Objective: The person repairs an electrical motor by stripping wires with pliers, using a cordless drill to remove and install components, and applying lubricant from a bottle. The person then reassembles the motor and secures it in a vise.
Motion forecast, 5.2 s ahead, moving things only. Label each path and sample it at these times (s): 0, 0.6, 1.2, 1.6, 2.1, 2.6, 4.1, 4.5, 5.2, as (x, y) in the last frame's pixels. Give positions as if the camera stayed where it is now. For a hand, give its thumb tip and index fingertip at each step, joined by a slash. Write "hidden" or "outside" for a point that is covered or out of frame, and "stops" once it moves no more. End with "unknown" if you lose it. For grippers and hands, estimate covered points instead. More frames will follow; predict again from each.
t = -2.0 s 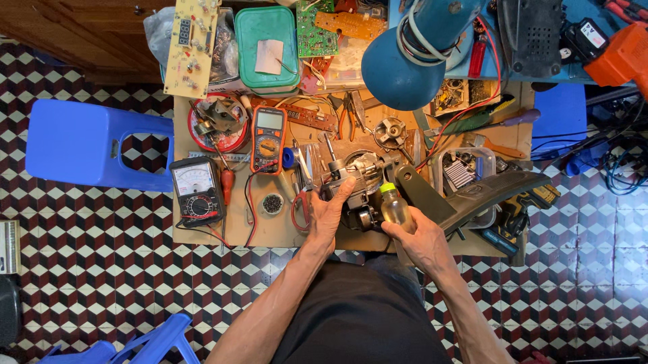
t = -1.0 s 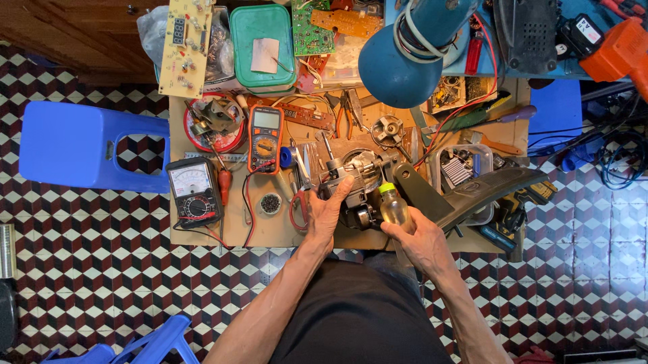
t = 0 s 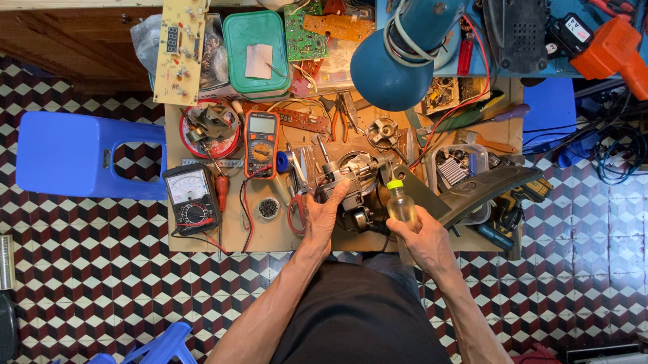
clear lubricant bottle with green cap: (402, 210) (400, 209) (409, 225) (409, 226) (415, 235) (417, 236) outside stops
left hand: (345, 186)/(322, 181) (345, 187)/(321, 180) (344, 189)/(321, 184) (346, 189)/(322, 185) (346, 189)/(322, 184) (346, 191)/(323, 186) (332, 189)/(322, 180) (335, 183)/(326, 175) (335, 182)/(315, 175)
right hand: (391, 221)/(401, 215) (390, 218)/(398, 216) (404, 236)/(407, 236) (405, 230)/(403, 238) (419, 225)/(406, 236) (421, 224)/(406, 234) outside (382, 197)/(390, 169) (386, 194)/(388, 176)

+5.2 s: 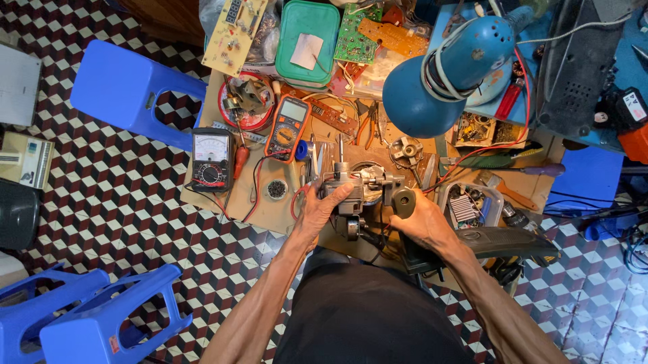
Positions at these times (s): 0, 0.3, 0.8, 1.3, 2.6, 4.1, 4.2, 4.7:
yellow and black cordless drill: (516, 263) (516, 263) (516, 263) (516, 263) (534, 262) (483, 239) stops
left hand: (345, 192)/(331, 179) (352, 196)/(332, 182) (339, 179)/(352, 190) (352, 198)/(331, 184) (344, 200)/(337, 188) (355, 189)/(334, 178) stops
right hand: (392, 217)/(401, 199) (389, 219)/(398, 199) (392, 214)/(405, 185) (384, 218)/(391, 201) (500, 262)/(508, 271) (466, 254)/(475, 236) stops

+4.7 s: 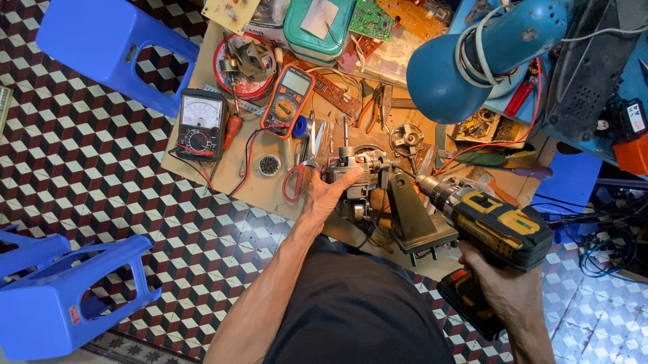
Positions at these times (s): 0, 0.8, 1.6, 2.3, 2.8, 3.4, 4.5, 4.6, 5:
metal fan motor with dark mounting bracket: (360, 180) (361, 179) (362, 180) (366, 185) (363, 191) (350, 176) (357, 189) (357, 191) (360, 197)
yellow and black cordless drill: (490, 233) (486, 178) (481, 167) (534, 218) outside (496, 247) (517, 258) stops
left hand: (357, 175)/(330, 161) (361, 177)/(334, 162) (361, 177)/(335, 166) (361, 182)/(346, 170) (356, 186)/(344, 172) (344, 168)/(336, 164) (357, 184)/(344, 172) (360, 187)/(340, 175) (372, 197)/(356, 185)
right hand: (464, 247)/(471, 231) (463, 203)/(465, 187) (466, 198)/(467, 183) (510, 248)/(518, 231) (552, 354)/(556, 346) (471, 241)/(468, 241) (377, 211)/(373, 204) (377, 212)/(365, 207) (370, 206)/(358, 199)

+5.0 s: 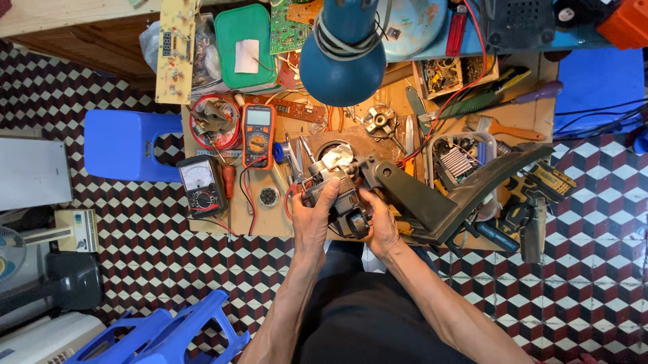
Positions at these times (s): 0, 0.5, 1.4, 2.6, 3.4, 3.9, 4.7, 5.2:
metal fan motor with dark mounting bracket: (342, 188) (342, 185) (340, 182) (333, 173) (328, 172) (329, 167) (327, 154) (327, 152)
left hand: (334, 185)/(327, 179) (331, 177)/(326, 170) (327, 175)/(323, 172) (308, 181)/(312, 176) (317, 189)/(295, 186) (316, 170)/(317, 171) (353, 173)/(340, 160) (351, 165)/(345, 155)
right hand: (364, 192)/(352, 189) (370, 200)/(363, 196) (368, 197)/(359, 197) (365, 185)/(355, 173) (358, 177)/(352, 164) (358, 169)/(352, 158) (360, 163)/(351, 153) (366, 166)/(357, 155)

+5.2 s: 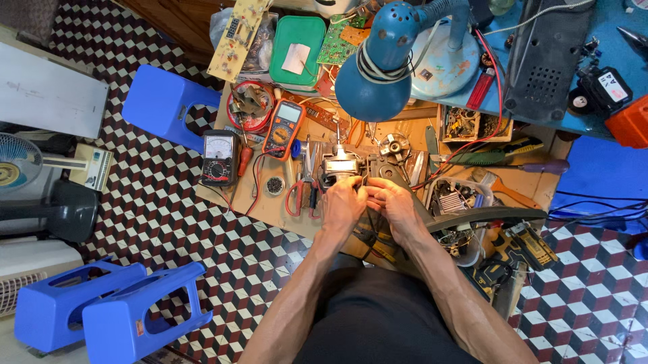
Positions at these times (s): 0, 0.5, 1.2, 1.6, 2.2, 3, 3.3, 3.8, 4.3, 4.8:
metal fan motor with dark mounting bracket: (343, 169) (345, 175) (342, 183) (347, 188) (355, 182) (359, 183) (359, 186) (342, 185) stops
left hand: (361, 187)/(358, 177) (362, 190)/(358, 185) (365, 203)/(360, 194) (370, 208)/(364, 196) (383, 202)/(377, 193) (387, 208)/(383, 194) (384, 208)/(381, 194) (361, 209)/(361, 197) (348, 203)/(348, 191) (351, 202)/(352, 192)
right hand: (374, 192)/(369, 180) (379, 217)/(374, 197) (369, 263)/(369, 243) (385, 281)/(390, 269) (364, 279)/(367, 274) (341, 273)/(341, 265) (458, 257)/(452, 257) (492, 304)/(495, 298) (426, 259)/(435, 250) (428, 254)/(433, 249)

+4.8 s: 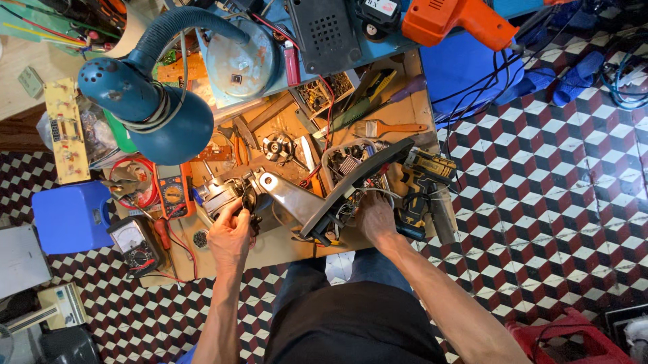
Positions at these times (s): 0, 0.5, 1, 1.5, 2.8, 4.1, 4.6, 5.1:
metal fan motor with dark mounting bracket: (227, 198) (226, 196) (228, 191) (246, 172) (251, 161) (234, 186) (228, 185) (228, 186)
left hand: (246, 210)/(244, 200) (245, 208)/(241, 197) (254, 200)/(249, 189) (276, 173)/(269, 162) (280, 171)/(282, 169) (257, 190)/(255, 188) (254, 193)/(253, 194) (257, 196)/(253, 194)
right hand: (357, 209)/(360, 201) (354, 233)/(355, 226) (356, 219)/(352, 207) (361, 196)/(360, 175) (358, 206)/(356, 185) (396, 43)/(394, 42) unknown

